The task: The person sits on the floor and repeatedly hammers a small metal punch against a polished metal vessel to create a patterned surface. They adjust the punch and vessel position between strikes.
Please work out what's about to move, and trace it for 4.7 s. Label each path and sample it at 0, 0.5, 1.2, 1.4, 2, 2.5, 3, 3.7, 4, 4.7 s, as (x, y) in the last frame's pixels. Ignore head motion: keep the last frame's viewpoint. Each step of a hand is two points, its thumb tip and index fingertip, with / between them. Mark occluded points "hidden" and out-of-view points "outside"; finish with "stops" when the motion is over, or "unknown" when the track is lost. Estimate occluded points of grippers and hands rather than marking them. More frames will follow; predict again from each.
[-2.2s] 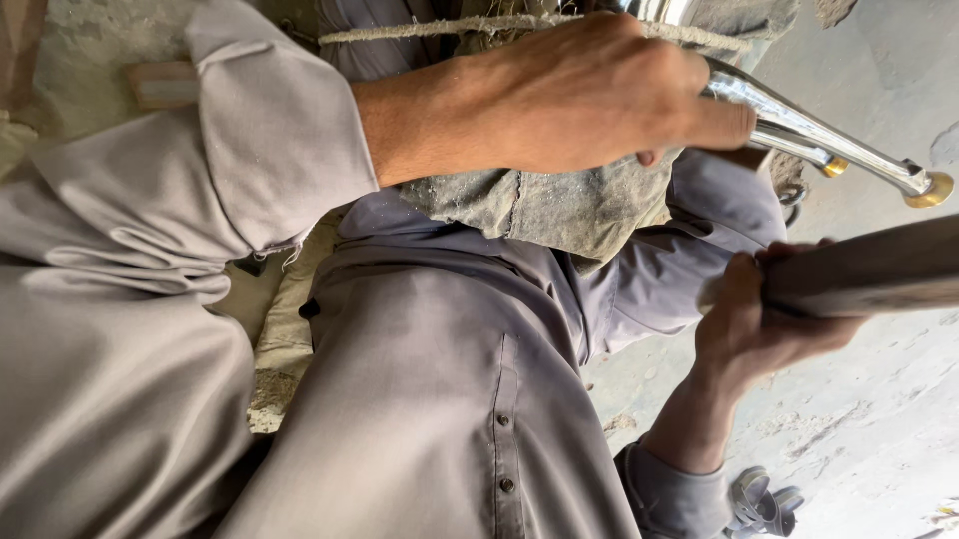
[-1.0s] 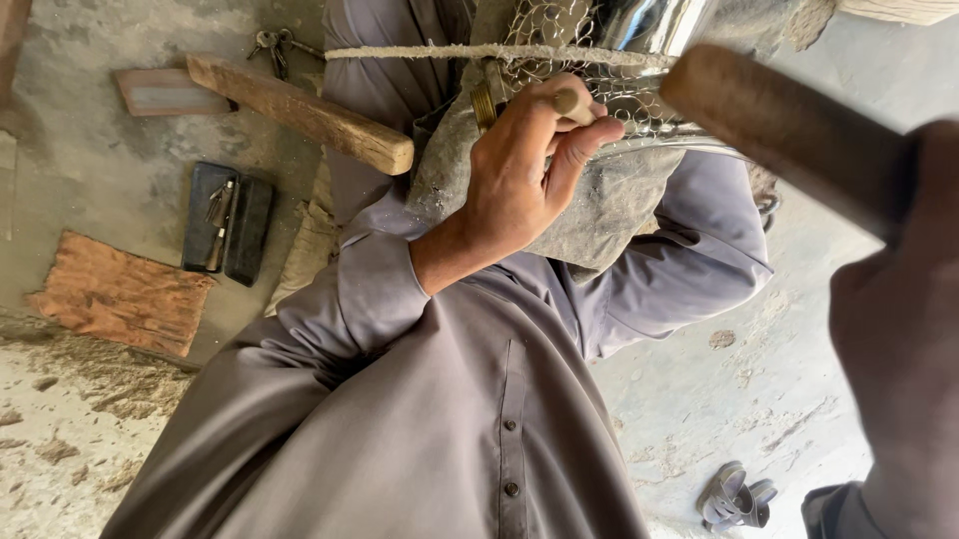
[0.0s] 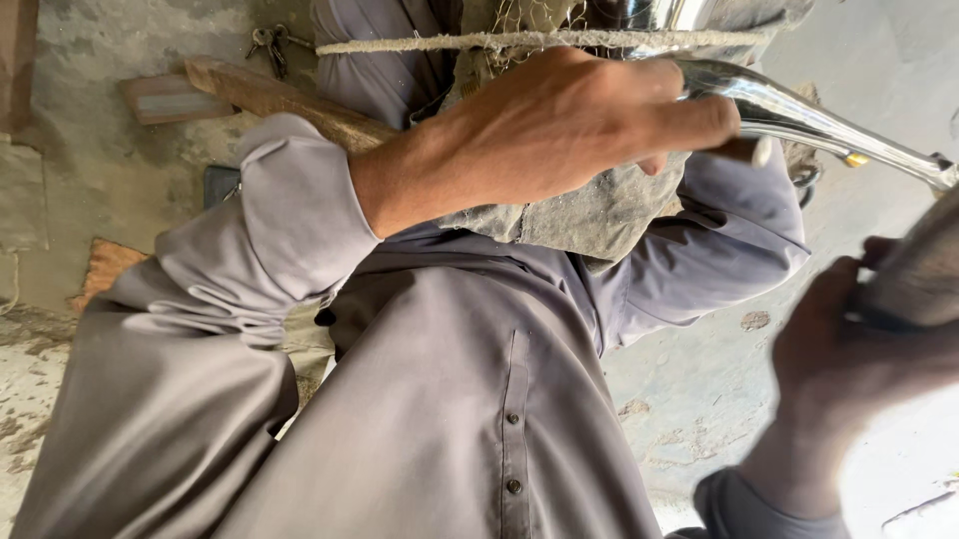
flat wooden mallet stick: (917, 269) (795, 240) (952, 218) outside (860, 145) outside (855, 207) (894, 282) (877, 146) (891, 156)
small punch with wooden handle: (727, 147) (748, 170) (695, 100) (647, 87) (595, 42) (625, 41) (731, 138) (756, 165) (739, 102) (568, 10)
left hand: (662, 136)/(700, 130) (704, 123)/(773, 119) (652, 113)/(689, 91) (639, 124)/(650, 76) (624, 93)/(598, 57) (639, 96)/(634, 36) (686, 98)/(731, 88) (710, 113)/(769, 114) (671, 81)/(739, 62) (609, 49)/(575, 25)
right hand: (832, 295)/(880, 257) (736, 280)/(797, 255) (893, 268)/(918, 243) (949, 253)/outside (952, 219)/(958, 166) outside (855, 294)/(907, 240) (779, 249)/(863, 232) (854, 243)/(931, 192) outside

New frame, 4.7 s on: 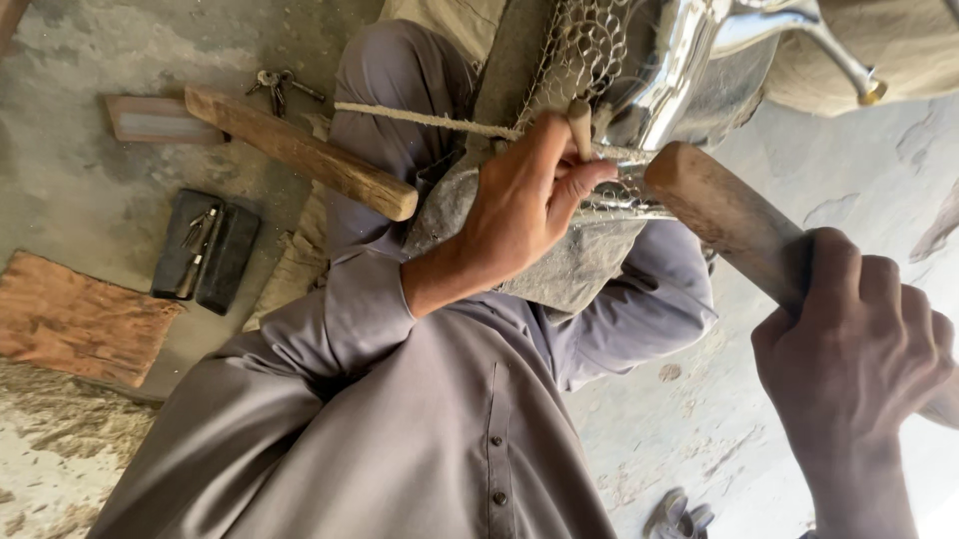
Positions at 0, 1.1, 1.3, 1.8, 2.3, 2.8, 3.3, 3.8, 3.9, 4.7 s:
flat wooden mallet stick: (779, 262) (863, 231) (905, 256) (726, 298) (782, 316) (808, 215) (909, 50) (938, 67) (902, 139) (752, 317)
small punch with wooden handle: (581, 135) (673, 170) (676, 185) (687, 245) (692, 234) (626, 110) (577, 127) (664, 113) (674, 126) (695, 247)
left hand: (607, 166)/(585, 145) (639, 174)/(682, 152) (636, 184)/(701, 168) (664, 210)/(680, 216) (669, 192)/(693, 197) (644, 151)/(633, 133) (617, 151)/(584, 132) (652, 154)/(663, 102) (651, 148)/(676, 115) (671, 211)/(714, 217)
right hand: (824, 287)/(819, 268) (859, 296)/(909, 236) (810, 310)/(881, 281) (690, 343)/(723, 319) (722, 319)/(778, 301) (836, 285)/(857, 246) (861, 161)/(849, 109) (924, 175)/(950, 75) (904, 222)/(932, 142) (693, 329)/(737, 316)

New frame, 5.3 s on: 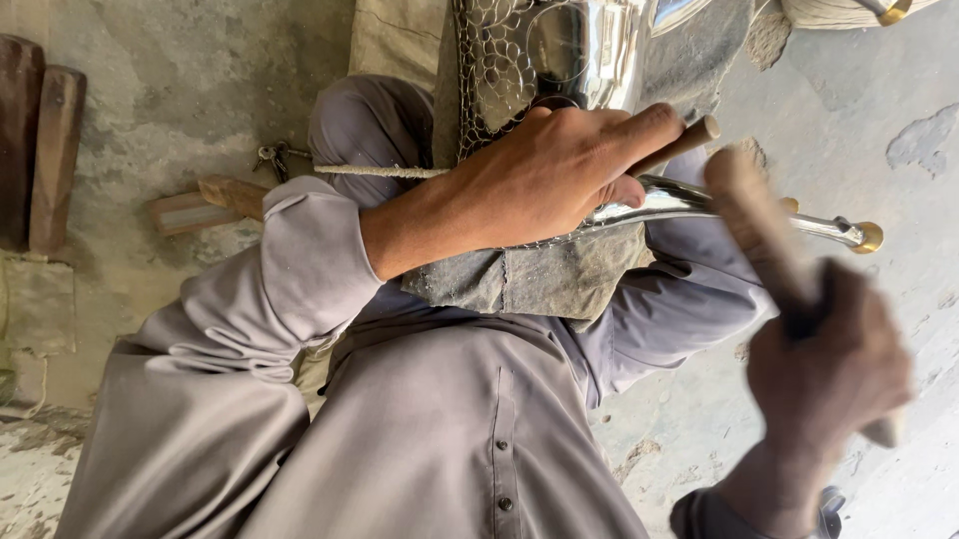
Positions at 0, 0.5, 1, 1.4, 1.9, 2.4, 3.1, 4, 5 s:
flat wooden mallet stick: (787, 277) (785, 269) (688, 321) (586, 391) (586, 391) (586, 391) (569, 376) (787, 443) outside
small punch with wooden handle: (667, 151) (696, 230) (679, 269) (389, 180) (409, 165) (397, 213) (418, 300) (464, 287) (538, 308)
polished metal animal-shaped vessel: (551, 67) (551, 67) (551, 67) (551, 67) (546, 93) (531, 173) stops
left hand: (645, 187)/(661, 140) (665, 197)/(705, 195) (662, 222)/(690, 229) (427, 201)/(404, 179) (423, 187)/(403, 162) (413, 231)/(391, 203) (455, 320)/(433, 282) (495, 313)/(482, 283) (559, 325)/(540, 314)
right hand: (809, 306)/(824, 276) (763, 310)/(837, 295) (651, 353)/(689, 338) (631, 326)/(656, 307) (704, 171)/(675, 165) (693, 280)/(662, 269) (563, 340)/(587, 323) (711, 407)/(766, 405) (791, 350)/(800, 319)

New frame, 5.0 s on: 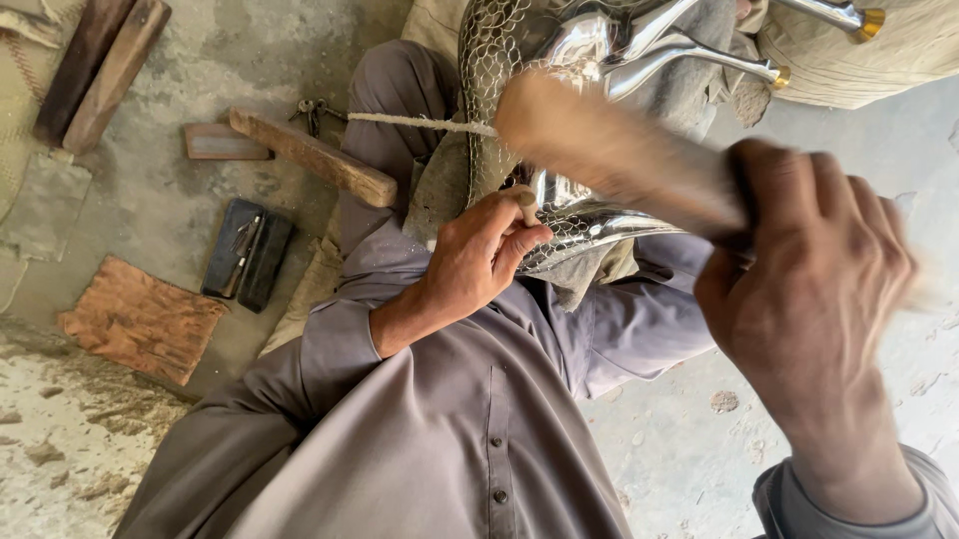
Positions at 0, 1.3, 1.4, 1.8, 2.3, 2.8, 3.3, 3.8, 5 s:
flat wooden mallet stick: (682, 183) (748, 289) (802, 290) (788, 323) (742, 362) (680, 358) (663, 357) (708, 362) (591, 291)
small punch with wooden handle: (529, 213) (580, 252) (584, 259) (588, 277) (606, 299) (606, 248) (600, 284) (597, 259) (562, 377)
left hand: (546, 232)/(529, 220) (566, 275)/(586, 247) (567, 280)/(593, 250) (562, 282)/(607, 262) (573, 282)/(607, 283) (581, 226)/(636, 240) (585, 251)/(624, 285) (562, 225)/(628, 252) (565, 350)/(567, 353)
right hand: (747, 205)/(753, 163) (745, 305)/(766, 272) (735, 304)/(762, 274) (714, 326)/(742, 306) (677, 344)/(714, 332) (618, 368)/(668, 356) (632, 358)/(675, 360) (635, 334)/(680, 341) (601, 355)/(590, 337)

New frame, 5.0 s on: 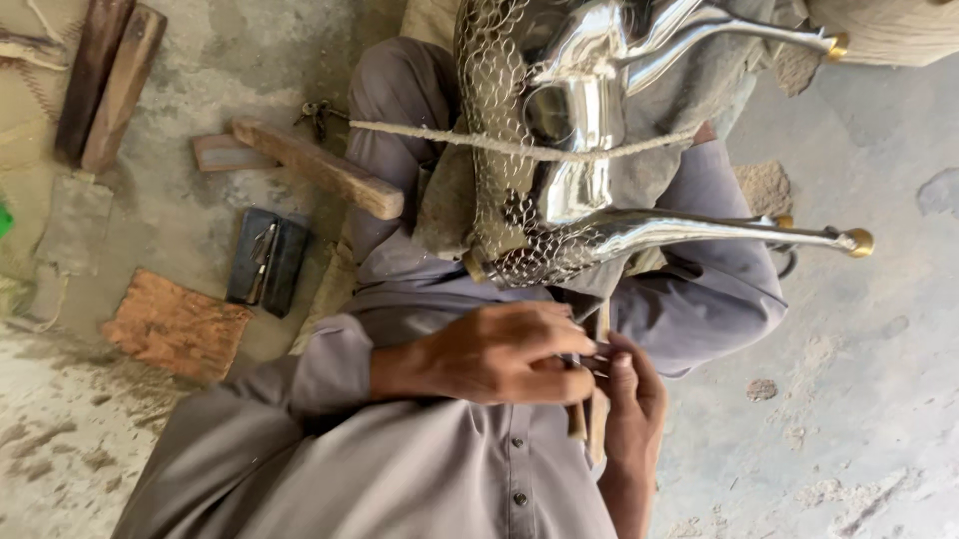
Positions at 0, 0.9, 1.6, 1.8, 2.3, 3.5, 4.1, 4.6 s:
small punch with wooden handle: (575, 401) hidden hidden hidden (579, 316) (577, 328) stops
polished metal animal-shaped vessel: (547, 120) (577, 83) (568, 70) stops
left hand: (578, 371)/(580, 377) (555, 238)/(568, 197) (536, 275)/(546, 252) (536, 285)/(539, 258) (591, 326)/(591, 306) (584, 341)/(582, 321) (583, 336)/(582, 317) (577, 335)/(579, 306)
right hand: (619, 362)/(609, 340) (605, 231)/(610, 222) (571, 277)/(606, 266) (578, 310)/(606, 280) (575, 340)/(576, 320) (566, 348)/(573, 330) (566, 347)/(567, 325) (566, 343)/(571, 321)

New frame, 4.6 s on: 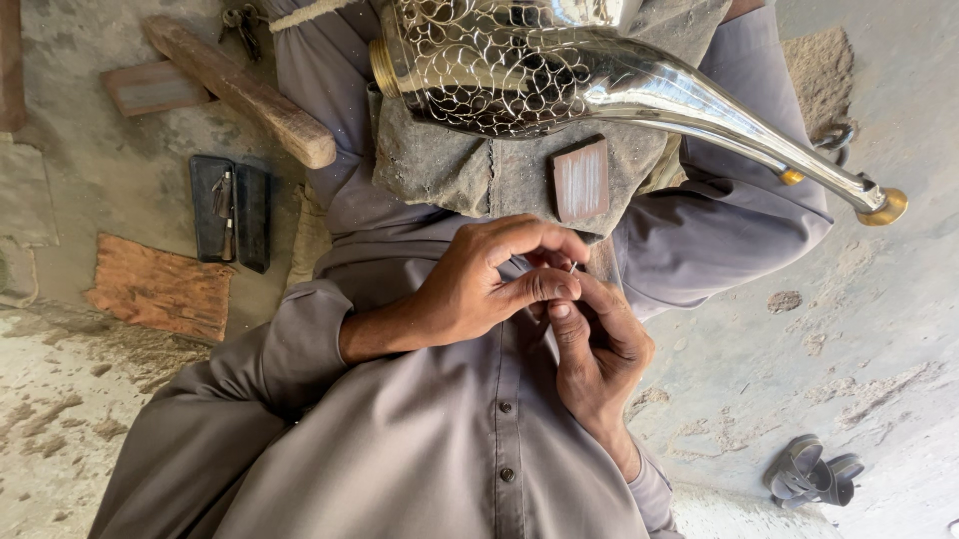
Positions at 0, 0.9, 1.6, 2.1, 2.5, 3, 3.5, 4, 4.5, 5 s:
small punch with wooden handle: (571, 275) (577, 217) (563, 209) (597, 160) hidden hidden hidden (559, 207) hidden hidden
left hand: (571, 292)/(574, 253) (571, 226)/(556, 149) (577, 224)/(558, 146) (574, 223)/(557, 148) (574, 222)/(560, 143) (578, 218)/(557, 141) (575, 218)/(558, 143) (574, 210)/(554, 145) (577, 220)/(554, 145) (580, 227)/(562, 151)
right hand: (560, 298)/(565, 271) (578, 231)/(583, 212) (582, 195)/(584, 191) (592, 197)/(591, 182) (589, 193)/(587, 185) (586, 198)/(581, 191) (588, 176)/(588, 173) (578, 193)/(585, 189) (593, 183)/(592, 184) (590, 193)/(589, 191)

